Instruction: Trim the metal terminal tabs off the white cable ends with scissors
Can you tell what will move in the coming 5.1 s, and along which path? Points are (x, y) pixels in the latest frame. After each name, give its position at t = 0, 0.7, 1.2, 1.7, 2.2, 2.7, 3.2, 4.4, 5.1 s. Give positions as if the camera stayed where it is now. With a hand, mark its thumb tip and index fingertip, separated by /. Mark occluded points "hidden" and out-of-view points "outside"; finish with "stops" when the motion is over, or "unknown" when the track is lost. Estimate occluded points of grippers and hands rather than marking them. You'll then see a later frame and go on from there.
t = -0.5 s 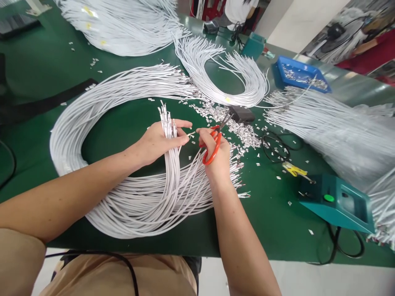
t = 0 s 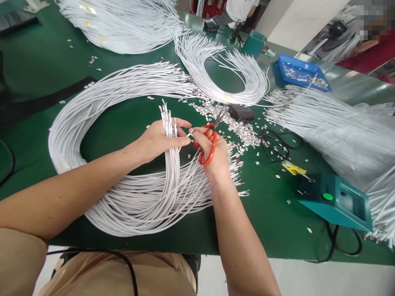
red-handled scissors: (210, 138) (211, 139) (198, 146) (197, 145) (213, 139) (205, 140) (205, 143) (198, 149) (208, 144)
left hand: (192, 141)/(190, 127) (191, 141)/(188, 128) (191, 137)/(181, 129) (190, 137)/(178, 131) (191, 138)/(178, 131) (192, 138)/(178, 132) (191, 135)/(185, 128) (188, 151)/(197, 124) (192, 153)/(193, 147)
right hand: (193, 130)/(192, 131) (194, 132)/(192, 133) (194, 145)/(202, 153) (192, 144)/(199, 154) (197, 131)/(195, 131) (192, 133)/(192, 137) (197, 137)/(196, 142) (189, 144)/(187, 149) (191, 142)/(189, 146)

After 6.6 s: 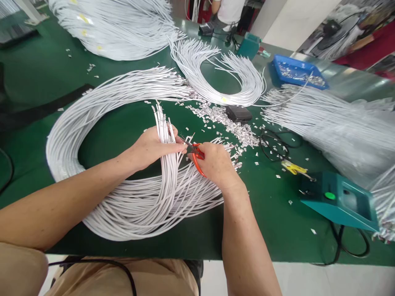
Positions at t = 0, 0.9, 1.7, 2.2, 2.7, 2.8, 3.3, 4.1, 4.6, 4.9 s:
red-handled scissors: (195, 153) (206, 145) (216, 140) (206, 141) (198, 150) (197, 150) (197, 149) (216, 141) (211, 141) (221, 138)
left hand: (186, 147)/(176, 139) (188, 149)/(177, 141) (192, 150)/(185, 145) (192, 145)/(179, 141) (190, 144)/(185, 140) (189, 144)/(184, 140) (189, 140)/(184, 140) (190, 146)/(189, 150) (190, 146)/(186, 148) (191, 145)/(179, 143)
right hand: (193, 154)/(200, 162) (184, 141)/(192, 148) (201, 131)/(198, 134) (191, 134)/(189, 142) (190, 148)/(201, 158) (192, 148)/(200, 159) (194, 148)/(200, 157) (195, 137)/(189, 135) (193, 136)/(195, 146) (210, 123)/(204, 140)

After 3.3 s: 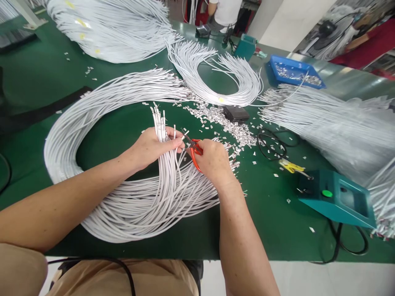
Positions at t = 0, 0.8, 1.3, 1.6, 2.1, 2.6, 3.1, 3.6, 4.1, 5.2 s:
red-handled scissors: (194, 149) (212, 140) (207, 141) (217, 137) (209, 138) (205, 142) (197, 148) (196, 150) (196, 151) (216, 139)
left hand: (186, 140)/(182, 140) (187, 146)/(186, 150) (186, 146)/(183, 148) (187, 145)/(177, 143) (187, 148)/(186, 137) (189, 149)/(185, 139) (186, 141)/(183, 140) (186, 144)/(184, 139) (186, 142)/(184, 141) (188, 146)/(178, 142)
right hand: (191, 148)/(197, 157) (192, 137)/(185, 134) (189, 135)/(192, 146) (206, 123)/(201, 139) (205, 137)/(204, 137) (185, 137)/(187, 143) (185, 147)/(201, 157) (190, 149)/(199, 159) (189, 149)/(198, 159) (199, 129)/(199, 141)

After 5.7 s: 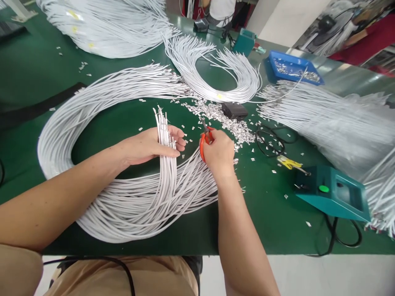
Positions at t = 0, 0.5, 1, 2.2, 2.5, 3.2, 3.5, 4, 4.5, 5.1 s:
red-handled scissors: (205, 139) (203, 141) (200, 144) (194, 144) (195, 145) (195, 149) (201, 147) (210, 142) (195, 147) (196, 148)
left hand: (180, 154)/(183, 138) (179, 157)/(187, 131) (181, 149)/(184, 140) (182, 139)/(170, 135) (183, 140)/(172, 134) (186, 141)/(176, 134) (187, 142)/(178, 136) (188, 146)/(180, 142) (186, 144)/(174, 140) (186, 144)/(186, 129)

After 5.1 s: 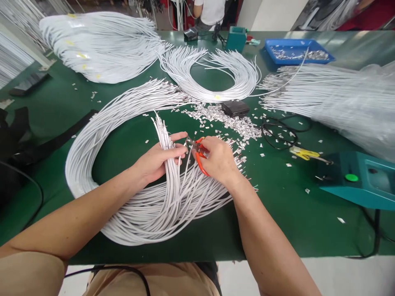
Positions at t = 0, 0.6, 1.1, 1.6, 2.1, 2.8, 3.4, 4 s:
red-handled scissors: (198, 152) (200, 154) (205, 149) (209, 148) (209, 145) (207, 147) (201, 157) (198, 157)
left hand: (187, 150)/(185, 136) (186, 151)/(187, 141) (186, 152)/(187, 140) (189, 158)/(192, 146) (189, 160)/(192, 147) (190, 161)/(186, 156) (188, 154)/(178, 150) (188, 152)/(177, 150)
right hand: (196, 150)/(201, 157) (201, 151)/(205, 158) (195, 146)/(202, 156) (197, 141)/(199, 149) (193, 144)/(191, 150) (189, 145)/(190, 150) (190, 157)/(207, 163) (192, 157)/(204, 165)

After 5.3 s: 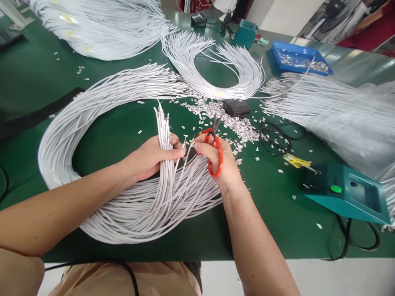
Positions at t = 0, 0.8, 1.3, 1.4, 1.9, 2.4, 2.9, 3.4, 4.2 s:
red-handled scissors: (214, 146) (213, 145) (202, 151) (201, 152) (198, 156) (199, 156) (214, 148) (208, 148) (209, 144)
left hand: (188, 154)/(173, 147) (190, 159)/(183, 151) (187, 156)/(177, 147) (186, 154)/(176, 146) (187, 155)/(176, 146) (187, 153)/(177, 144) (189, 156)/(180, 149) (188, 157)/(177, 147) (188, 158)/(189, 144)
right hand: (193, 141)/(196, 147) (194, 140)/(191, 146) (194, 152)/(203, 160) (196, 154)/(208, 160) (197, 156)/(207, 163) (194, 156)/(204, 165) (196, 144)/(189, 143) (189, 146)/(192, 152) (198, 143)/(195, 142)

